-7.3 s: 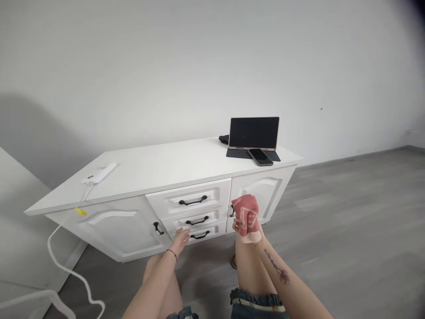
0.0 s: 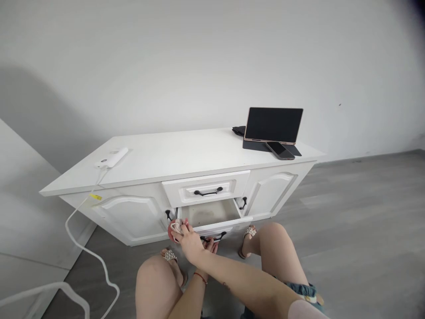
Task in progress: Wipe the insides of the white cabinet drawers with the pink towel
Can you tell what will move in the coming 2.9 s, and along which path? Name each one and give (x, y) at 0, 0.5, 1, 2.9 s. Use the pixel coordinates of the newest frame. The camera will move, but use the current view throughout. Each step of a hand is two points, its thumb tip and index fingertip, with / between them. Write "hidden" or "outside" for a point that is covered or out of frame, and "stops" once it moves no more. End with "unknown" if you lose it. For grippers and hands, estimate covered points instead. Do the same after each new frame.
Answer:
pink patterned towel: (175, 230) (176, 234) (204, 230) (192, 243)
right hand: (181, 241)/(172, 232) (184, 246)/(180, 243) (207, 240)/(205, 239) (200, 250)/(200, 250)

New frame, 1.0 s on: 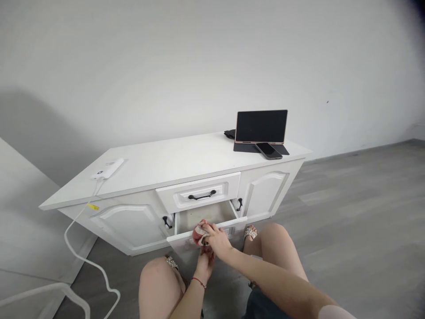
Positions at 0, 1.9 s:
pink patterned towel: (200, 234) (189, 247)
right hand: (203, 244)/(201, 242) (198, 253)/(198, 254)

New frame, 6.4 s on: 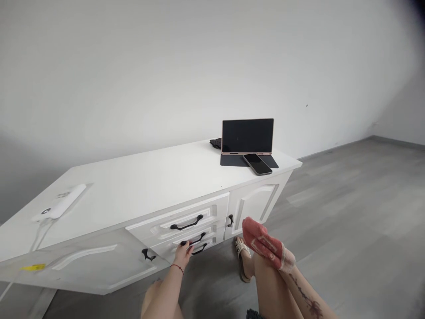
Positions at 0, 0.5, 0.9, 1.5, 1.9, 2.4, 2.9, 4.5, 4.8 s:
pink patterned towel: hidden (257, 240) (248, 259) (222, 318) (210, 317) outside outside hidden outside
white drawer with black handle: (193, 237) (192, 238) (188, 258) (188, 258) (188, 258) (188, 258) (188, 258) hidden hidden
white drawer with black handle: (185, 221) (185, 221) (185, 221) (185, 221) (185, 221) (185, 221) (185, 221) (197, 287) (199, 302)
left hand: (189, 241)/(186, 241) (191, 243)/(189, 243) (216, 284)/(216, 266) outside/(192, 298) (197, 317)/(193, 293) outside/(186, 302) (207, 295)/(197, 283) (191, 296)/(188, 304) (196, 312)/(193, 315)

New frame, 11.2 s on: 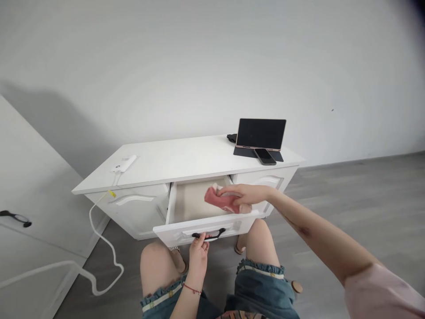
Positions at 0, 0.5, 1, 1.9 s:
pink patterned towel: (224, 200) (249, 219) (178, 230) (200, 245)
right hand: (236, 203)/(221, 197) (247, 233)/(245, 223) (190, 246)/(183, 237) (201, 255)/(199, 250)

